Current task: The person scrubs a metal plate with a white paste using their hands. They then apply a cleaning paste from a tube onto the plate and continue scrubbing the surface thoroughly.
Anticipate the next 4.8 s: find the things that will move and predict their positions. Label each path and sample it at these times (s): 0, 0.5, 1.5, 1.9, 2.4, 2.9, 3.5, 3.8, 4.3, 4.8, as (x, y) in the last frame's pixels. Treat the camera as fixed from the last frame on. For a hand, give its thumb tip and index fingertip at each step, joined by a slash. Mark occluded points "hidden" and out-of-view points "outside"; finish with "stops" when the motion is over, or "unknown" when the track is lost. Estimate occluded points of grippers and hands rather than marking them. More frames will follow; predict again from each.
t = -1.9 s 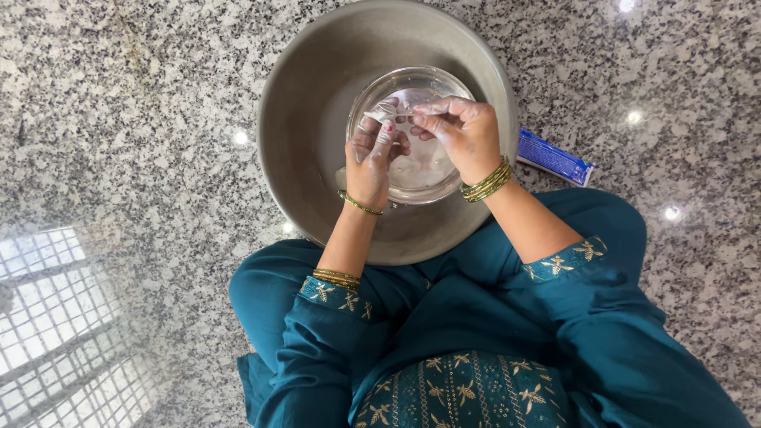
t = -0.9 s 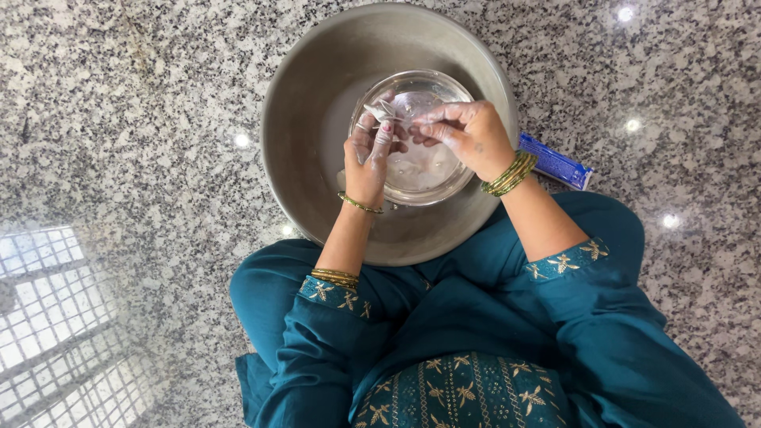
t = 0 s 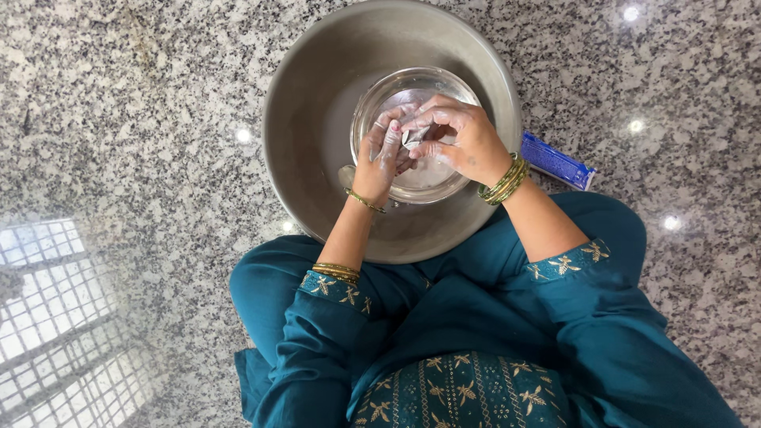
small paste-covered silver flower ornament: (413, 137) (404, 135) (422, 122) (428, 132) (427, 133) (422, 129) (421, 128) (419, 131) (421, 136) (418, 125)
left hand: (397, 123)/(409, 113) (397, 124)/(413, 141) (416, 135)/(418, 98) (420, 143)/(421, 115) (422, 142)/(421, 117) (419, 141)/(418, 119) (412, 135)/(419, 132) (410, 134)/(416, 147) (413, 136)/(418, 155) (418, 139)/(426, 152)
right hand: (415, 154)/(410, 131) (413, 145)/(407, 127) (429, 125)/(427, 111) (437, 111)/(434, 115) (431, 122)/(431, 116) (430, 123)/(429, 118) (430, 132)/(423, 116) (430, 131)/(431, 122) (429, 139)/(421, 124) (422, 120)/(426, 117)

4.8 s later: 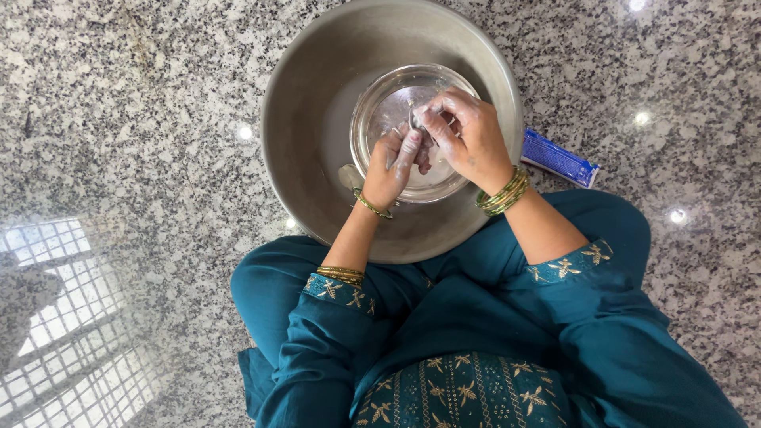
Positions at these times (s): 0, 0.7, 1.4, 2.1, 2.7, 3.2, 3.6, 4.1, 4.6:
left hand: (417, 135)/(425, 148) (412, 131)/(423, 138) (404, 123)/(415, 149) (409, 124)/(418, 144) (414, 129)/(424, 148) (406, 124)/(416, 145) (410, 127)/(419, 139) (414, 131)/(424, 145) (407, 128)/(421, 145)

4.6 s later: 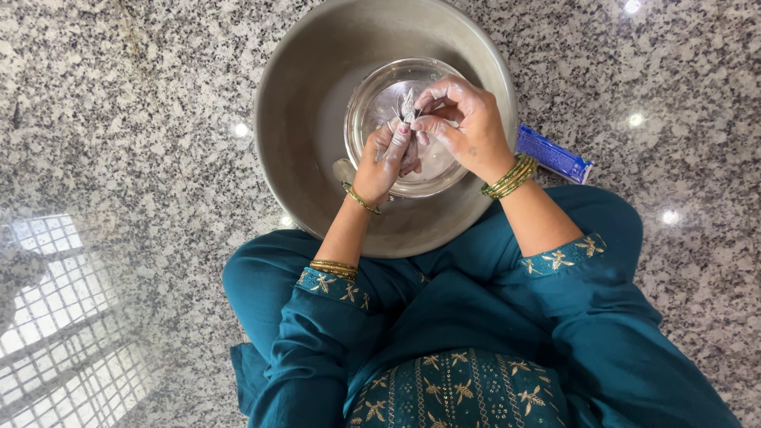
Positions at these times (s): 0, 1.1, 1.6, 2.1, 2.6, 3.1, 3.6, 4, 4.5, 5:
small paste-covered silver flower ornament: (408, 112) (398, 123) (395, 120) (397, 122) (395, 125) (396, 125) (400, 125) (399, 128) (396, 126) (393, 126)
left hand: (406, 126)/(419, 143) (388, 115)/(417, 134) (383, 112)/(406, 137) (384, 116)/(409, 111) (380, 117)/(408, 111) (378, 113)/(411, 111) (385, 118)/(408, 114) (386, 116)/(410, 118) (383, 114)/(407, 111) (381, 114)/(405, 109)
right hand: (417, 122)/(424, 103) (404, 136)/(413, 121) (399, 135)/(401, 118) (410, 130)/(412, 121) (402, 139)/(410, 123) (406, 135)/(408, 123) (402, 140)/(408, 130) (406, 143)/(409, 131) (405, 131)/(406, 124) (404, 136)/(401, 126)

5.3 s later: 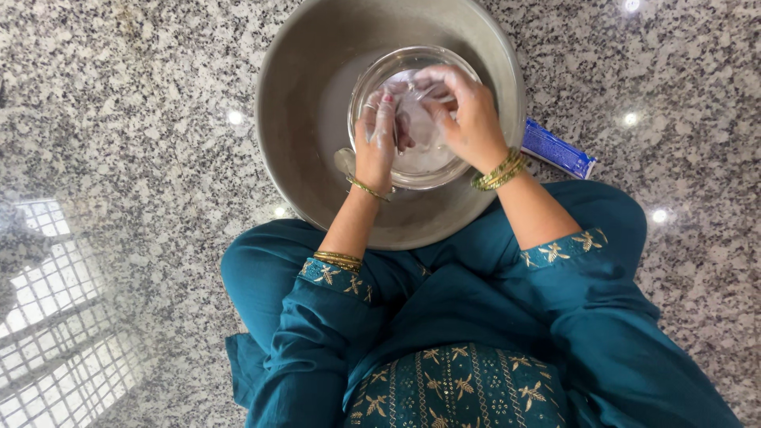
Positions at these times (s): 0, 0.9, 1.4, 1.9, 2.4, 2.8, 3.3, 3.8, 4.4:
small paste-covered silver flower ornament: (394, 101) (337, 103) (350, 105) (361, 107) (382, 112) (399, 117) (409, 109) (413, 106) (413, 115)
left hand: (387, 98)/(404, 91) (331, 89)/(330, 74) (332, 91)/(333, 78) (345, 94)/(359, 80) (370, 101)/(393, 103) (390, 109)/(407, 102) (403, 113)/(400, 111) (399, 112)/(401, 109) (404, 111)/(408, 105)
right hand: (425, 106)/(422, 81) (385, 195)/(381, 189) (378, 182)/(379, 175) (397, 187)/(399, 193) (389, 137)/(371, 122) (404, 116)/(395, 100) (411, 118)/(414, 96) (430, 104)/(425, 91) (409, 122)/(409, 103)

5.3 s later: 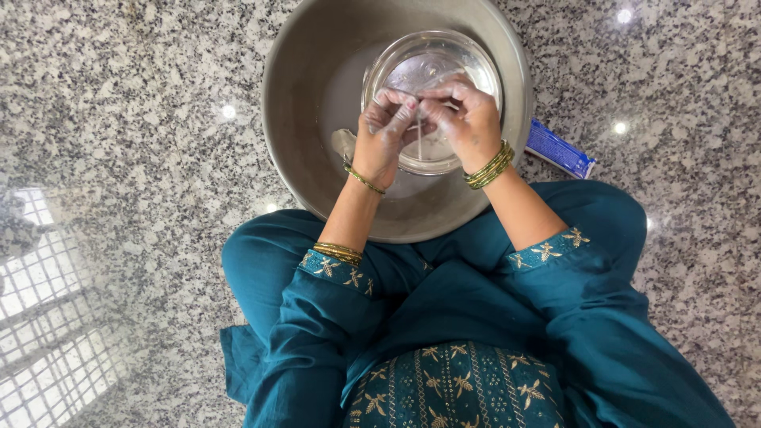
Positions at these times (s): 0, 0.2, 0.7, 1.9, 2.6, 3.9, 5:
left hand: (413, 100)/(411, 104) (404, 99)/(403, 102) (412, 99)/(420, 74) (405, 95)/(428, 82) (391, 96)/(419, 96) (400, 102)/(418, 121) (403, 101)/(416, 116)

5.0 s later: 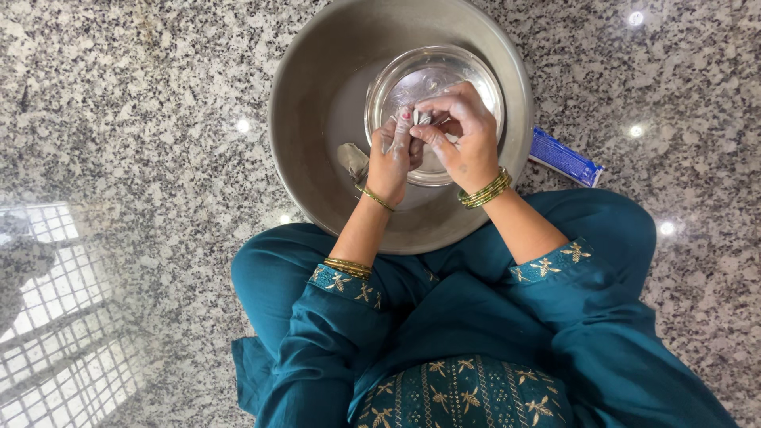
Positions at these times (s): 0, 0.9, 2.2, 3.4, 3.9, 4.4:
small paste-covered silver flower ornament: (421, 119) (419, 120) (418, 126) (399, 106) (347, 91) (364, 104)
left hand: (405, 111)/(419, 125) (406, 115)/(412, 117) (399, 116)/(420, 139) (400, 116)/(395, 94) (356, 105)/(336, 79) (377, 115)/(365, 97)
right hand: (412, 128)/(419, 105) (418, 128)/(424, 112) (407, 138)/(420, 116) (421, 131)/(411, 86) (384, 200)/(369, 189) (409, 194)/(405, 190)

